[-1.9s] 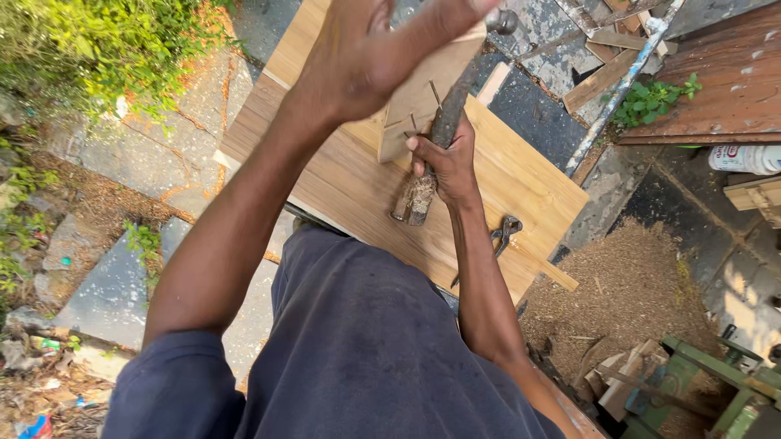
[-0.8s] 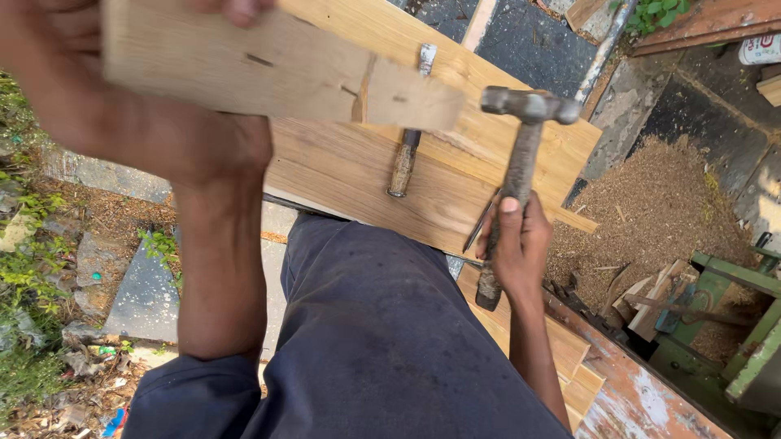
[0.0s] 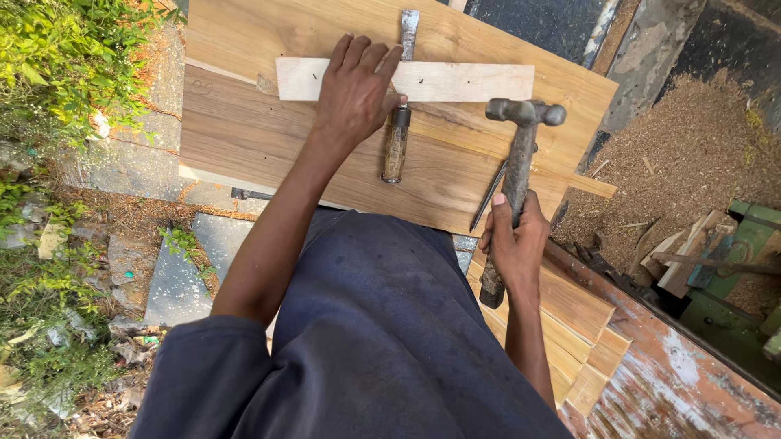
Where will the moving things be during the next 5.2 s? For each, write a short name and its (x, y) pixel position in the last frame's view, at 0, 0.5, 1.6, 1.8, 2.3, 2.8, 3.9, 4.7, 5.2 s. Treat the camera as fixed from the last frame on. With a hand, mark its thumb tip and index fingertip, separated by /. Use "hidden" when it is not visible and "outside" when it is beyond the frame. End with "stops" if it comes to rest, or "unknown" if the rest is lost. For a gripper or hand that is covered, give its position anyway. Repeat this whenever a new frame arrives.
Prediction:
pale wooden strip with nails: (406, 80) (396, 87) (441, 89) (432, 86) (445, 90) (445, 89) (421, 54) (299, 67) (294, 68)
ball-peen hammer: (515, 189) (451, 127) (514, 174) (522, 176) (501, 147) (488, 139) (569, 207) (446, 152) (462, 160)
left hand: (400, 101)/(392, 46) (385, 114)/(391, 63) (378, 96)/(398, 67) (380, 83)/(401, 41) (374, 101)/(385, 55) (374, 109)/(386, 63) (423, 5)/outside (324, 71)/(303, 65) (325, 71)/(304, 64)
right hand: (495, 191)/(498, 207) (450, 139)/(469, 143) (498, 175)/(495, 190) (505, 177)/(503, 193) (477, 163)/(486, 171) (466, 150)/(477, 151) (544, 207)/(532, 215) (448, 161)/(456, 164) (450, 164)/(465, 155)

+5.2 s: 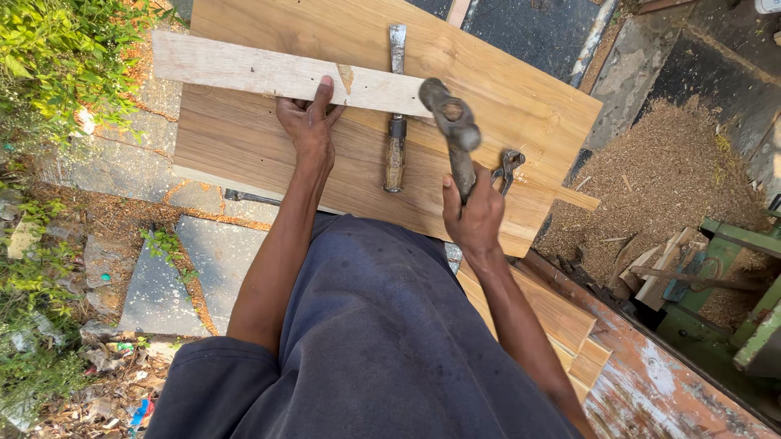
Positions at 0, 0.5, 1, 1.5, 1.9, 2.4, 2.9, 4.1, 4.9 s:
pale wooden strip with nails: (299, 77) (299, 74) (299, 59) (496, 91) (437, 142) (443, 145) (442, 144) (460, 68) (486, 83)
ball-peen hammer: (463, 165) (448, 142) (501, 184) (528, 205) stops
metal pincers: (504, 173) (504, 173) (504, 173) (543, 182) (559, 258) (553, 235) (531, 226) (516, 228) (529, 232)
left hand: (328, 79)/(308, 73) (327, 78)/(304, 69) (299, 49)/(309, 34) (429, 114)/(452, 69) (441, 155)/(455, 128) (449, 152)/(464, 143) (457, 151)/(463, 147) (480, 58)/(476, 11) (497, 138)/(486, 107)
right hand: (450, 170)/(465, 161) (448, 158)/(463, 159) (469, 204)/(490, 193) (484, 205)/(518, 196) (516, 245)/(499, 249) (494, 239)/(489, 213) (489, 231)/(476, 236) (486, 234)/(477, 214) (503, 233)/(473, 208)

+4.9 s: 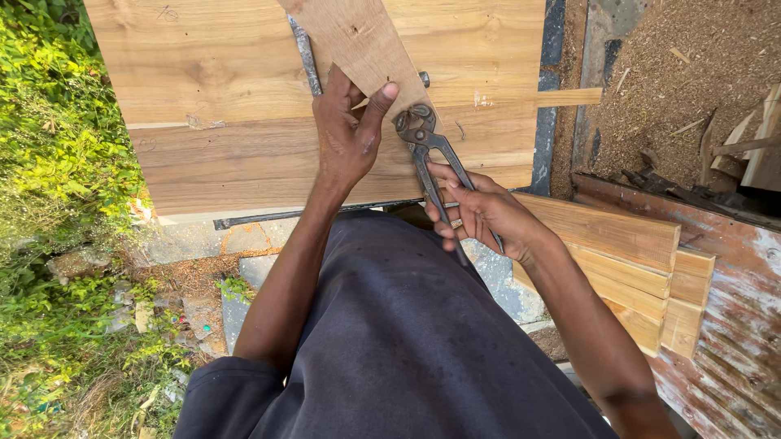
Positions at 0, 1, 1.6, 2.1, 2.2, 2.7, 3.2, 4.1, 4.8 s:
pale wooden strip with nails: (354, 37) (246, 40) (245, 39) (156, 87) (157, 105) (158, 179) (223, 138) (183, 119) (183, 119)
metal pincers: (436, 168) (444, 168) (437, 161) (462, 150) (454, 156) (497, 75) stops
left hand: (391, 86)/(374, 59) (290, 63)/(260, 33) (304, 71)/(281, 46) (111, 90)/(80, 74) (125, 106)/(101, 89) (81, 151)/(110, 155) (253, 140)/(201, 120) (312, 70)/(315, 77) (398, 160)/(379, 150)
right hand: (449, 179)/(422, 165) (453, 185)/(441, 154) (449, 171)/(431, 149) (456, 166)/(456, 147) (457, 163)/(455, 145) (477, 130)/(480, 91) (472, 132)/(474, 110) (453, 100)/(450, 108) (405, 149)/(396, 164)

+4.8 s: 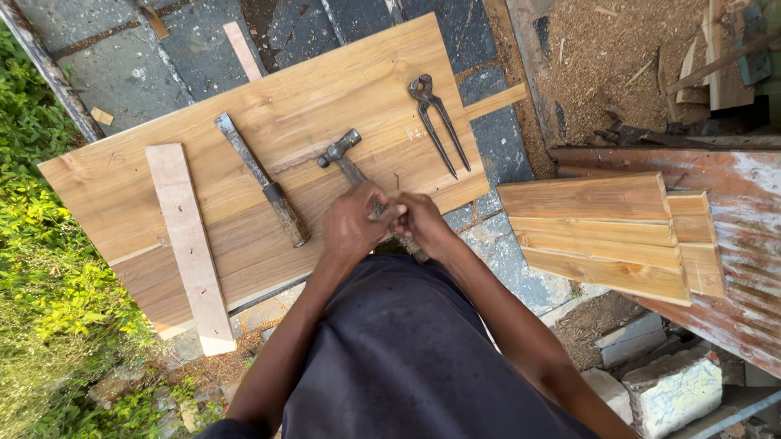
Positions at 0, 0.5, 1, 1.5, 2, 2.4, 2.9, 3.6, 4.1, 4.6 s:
pale wooden strip with nails: (190, 248) (190, 248) (224, 231) (251, 165) (487, 104) (525, 248) outside hidden hidden hidden
ball-peen hammer: (360, 183) (360, 183) (360, 183) (360, 183) (360, 183) (360, 183) (360, 183) (360, 183) (394, 231) (471, 223)
metal pincers: (437, 122) (437, 122) (437, 122) (437, 122) (437, 122) (437, 122) (437, 122) (474, 149) (399, 203) (436, 208)
wooden-handled chisel: (264, 182) (264, 182) (264, 182) (264, 182) (264, 182) (264, 182) (264, 182) (330, 206) (352, 236) (363, 214)
left hand: (397, 210)/(379, 207) (269, 228)/(238, 228) (266, 247)/(201, 240) (303, 197)/(273, 173) (305, 205)/(299, 190) (316, 202)/(313, 190) (355, 198)/(344, 199) (347, 200)/(320, 198) (371, 222)/(349, 226) (357, 215)/(329, 217)
right hand: (401, 197)/(397, 212) (490, 30)/(491, 37) (433, 171)/(435, 178) (397, 196)/(397, 171) (460, 188)/(492, 174) (503, 262)/(526, 267) outside (470, 166)/(485, 149) (395, 226)/(419, 194) (417, 246)/(431, 208)

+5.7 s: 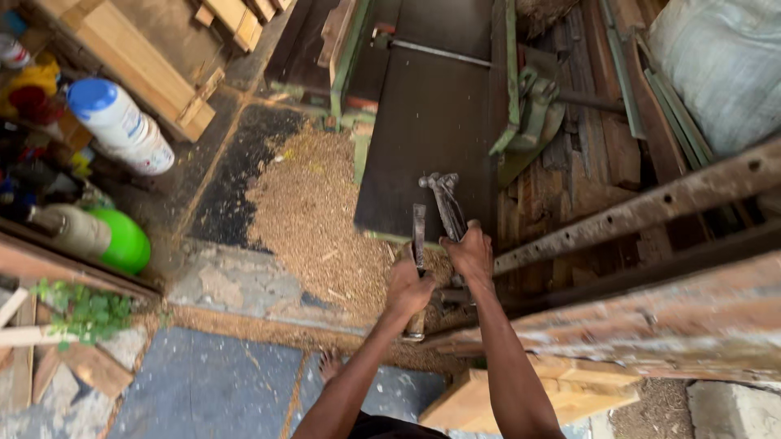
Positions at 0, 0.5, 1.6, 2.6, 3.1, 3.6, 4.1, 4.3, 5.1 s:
ball-peen hammer: (448, 219) (439, 179) hidden hidden hidden hidden hidden hidden hidden
metal pincers: (455, 210) (443, 171) hidden hidden hidden hidden hidden hidden hidden
wooden-handled chisel: (417, 262) (417, 192) hidden outside outside outside outside outside outside
left hand: (427, 272)/(410, 245) (429, 207)/(413, 188) outside unknown
right hand: (440, 238)/(467, 227) (440, 216)/(467, 199) (297, 255)/(296, 239) outside outside outside outside outside outside

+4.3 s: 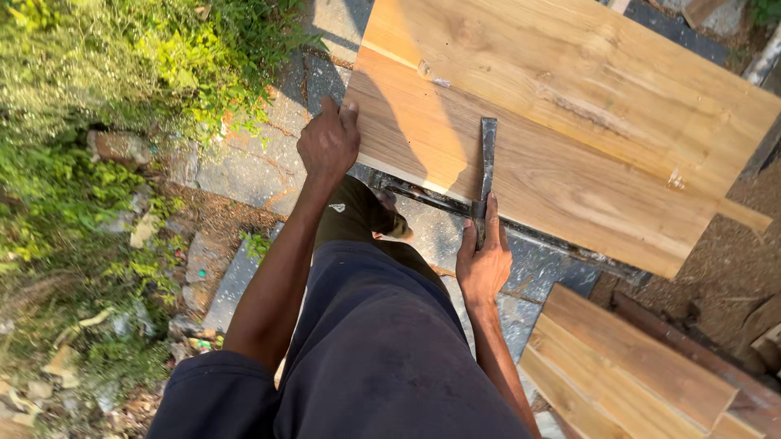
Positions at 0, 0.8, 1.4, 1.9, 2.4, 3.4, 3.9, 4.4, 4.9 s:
wooden-handled chisel: (484, 193) (383, 149) (459, 118) (435, 122) (482, 220) (444, 310) (485, 287) (520, 262) (524, 275)
large wooden panel: (555, 122) (555, 122) (555, 122) (555, 122) (555, 122) (555, 122) (509, 80) (604, 58) (467, 100)
left hand: (353, 110)/(337, 116) outside outside outside outside (605, 36)/outside (589, 9)/outside (646, 34)/outside (472, 124)/(491, 106)
right hand: (469, 224)/(494, 197) (337, 167)/(376, 165) (424, 120)/(460, 122) (390, 136)/(424, 133) (434, 215)/(463, 254) (427, 292)/(422, 298) (470, 274)/(460, 278) (505, 259)/(499, 264) (506, 279)/(511, 287)

